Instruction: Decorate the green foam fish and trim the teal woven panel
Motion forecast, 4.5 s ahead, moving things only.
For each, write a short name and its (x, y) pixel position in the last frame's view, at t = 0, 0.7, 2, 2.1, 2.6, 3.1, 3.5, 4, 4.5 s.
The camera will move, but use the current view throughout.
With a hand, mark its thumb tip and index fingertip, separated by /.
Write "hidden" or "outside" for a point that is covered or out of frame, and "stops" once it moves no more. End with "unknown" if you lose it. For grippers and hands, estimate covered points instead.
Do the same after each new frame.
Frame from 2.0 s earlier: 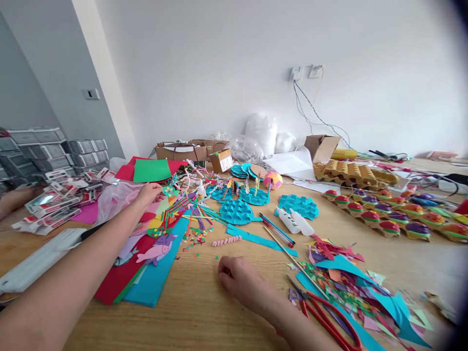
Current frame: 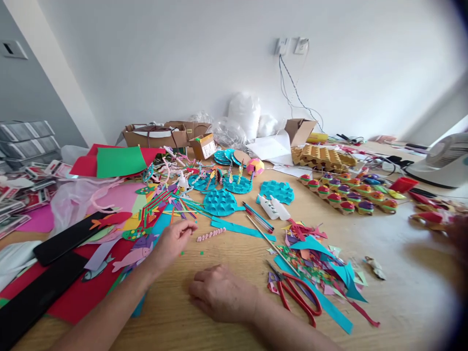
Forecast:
left hand: (192, 230)/(198, 231) (196, 247)/(206, 244) (190, 250)/(207, 250) (191, 251)/(207, 252) (177, 230)/(196, 225) (125, 229)/(135, 220) (127, 239)/(138, 228) (127, 240)/(133, 233) (129, 230)/(132, 232)
right hand: (194, 301)/(198, 300) (188, 294)/(197, 291) (196, 277)/(204, 281) (197, 277)/(205, 282) (205, 272)/(213, 283) (203, 272)/(210, 284) (203, 270)/(210, 282) stops

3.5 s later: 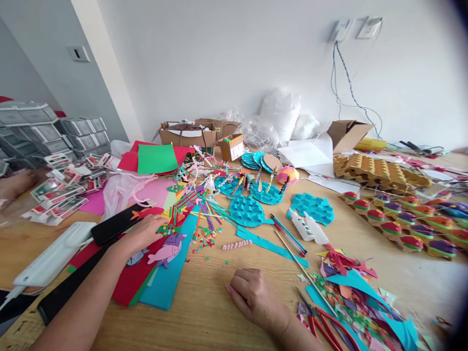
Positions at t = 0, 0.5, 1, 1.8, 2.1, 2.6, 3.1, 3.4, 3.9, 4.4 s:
left hand: (159, 233)/(168, 224) (159, 234)/(164, 228) (162, 226)/(163, 227) (159, 226)/(168, 220) (166, 212)/(170, 207) (192, 191)/(192, 187) (193, 191)/(193, 187) (191, 186)/(190, 185) (189, 186)/(189, 185) (194, 188)/(194, 185)
right hand: (230, 285)/(235, 298) (230, 283)/(235, 296) (230, 283)/(236, 294) (230, 281)/(235, 292) stops

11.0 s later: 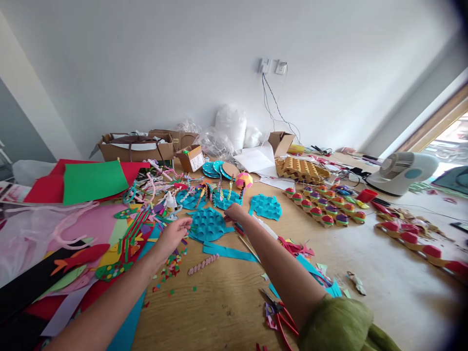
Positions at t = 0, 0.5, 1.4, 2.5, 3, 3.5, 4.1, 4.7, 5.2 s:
teal woven round panel: (207, 225) (206, 224) (210, 217) (231, 209) (269, 219) (279, 230) (283, 229) (297, 235) (242, 293)
pink coiled pipe cleaner: (203, 264) (203, 264) (203, 264) (203, 264) (203, 264) (203, 264) (212, 262) (219, 260) (218, 264)
left hand: (187, 229)/(194, 220) (193, 212)/(193, 212) (191, 213)/(193, 207) (200, 220)/(201, 215) (187, 231)/(199, 226) (201, 228)/(201, 223) (214, 259)/(205, 263) (220, 258)/(218, 255) (208, 228)/(213, 233)
right hand: (221, 211)/(221, 212) (220, 208)/(220, 208) (225, 208)/(224, 208) (250, 212)/(251, 208) (294, 228)/(293, 224) (308, 245)/(306, 240) (309, 250)/(308, 244) (326, 260)/(324, 253) (270, 287)/(269, 281)

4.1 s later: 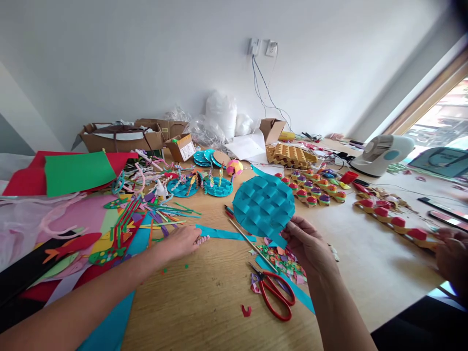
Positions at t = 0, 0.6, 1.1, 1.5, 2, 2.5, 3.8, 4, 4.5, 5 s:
teal woven round panel: (264, 206) (277, 210) (227, 264) (203, 287) stops
teal paper strips: (223, 234) (223, 234) (223, 234) (223, 234) (223, 234) (220, 219) (223, 216) (223, 217) stops
left hand: (204, 239)/(196, 244) (211, 239)/(209, 237) (199, 213)/(204, 217) (206, 242)/(208, 250) (203, 241)/(212, 241) (190, 242)/(198, 242) (189, 249)/(194, 252) (187, 251)/(194, 254) (190, 261)/(199, 261) (192, 262)/(200, 262)
right hand: (287, 223)/(288, 219) (302, 230)/(302, 225) (253, 257)/(253, 254) (231, 260)/(225, 259) (223, 226)/(224, 220) (223, 227)/(223, 222) (224, 219)/(225, 216) stops

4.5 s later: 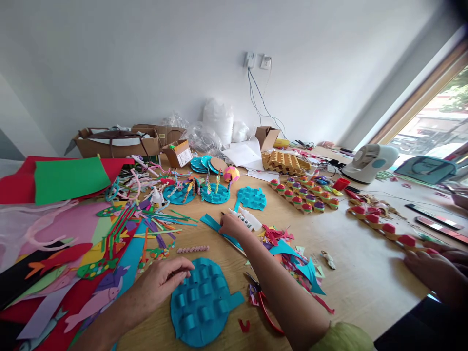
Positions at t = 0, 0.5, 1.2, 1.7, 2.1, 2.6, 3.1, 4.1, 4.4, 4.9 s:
teal paper strips: (220, 229) (219, 230) (218, 231) (219, 219) (216, 222) hidden (156, 244) (282, 205) (289, 218) (279, 213)
left hand: (187, 273)/(196, 273) (189, 274)/(197, 273) (191, 275)/(199, 276) (191, 274)/(199, 275) (189, 270)/(197, 270) (194, 219)/(200, 216) (175, 209)/(177, 208) (168, 228)/(168, 219) (161, 241)/(162, 230) unknown
right hand: (219, 228)/(221, 224) (218, 229)/(219, 224) (217, 230)/(219, 226) (219, 221)/(219, 216) (218, 223)/(218, 223) (189, 240)/(188, 238) (189, 250)/(189, 253) (279, 212)/(280, 211) (288, 222)/(290, 220) (282, 223)/(281, 221)

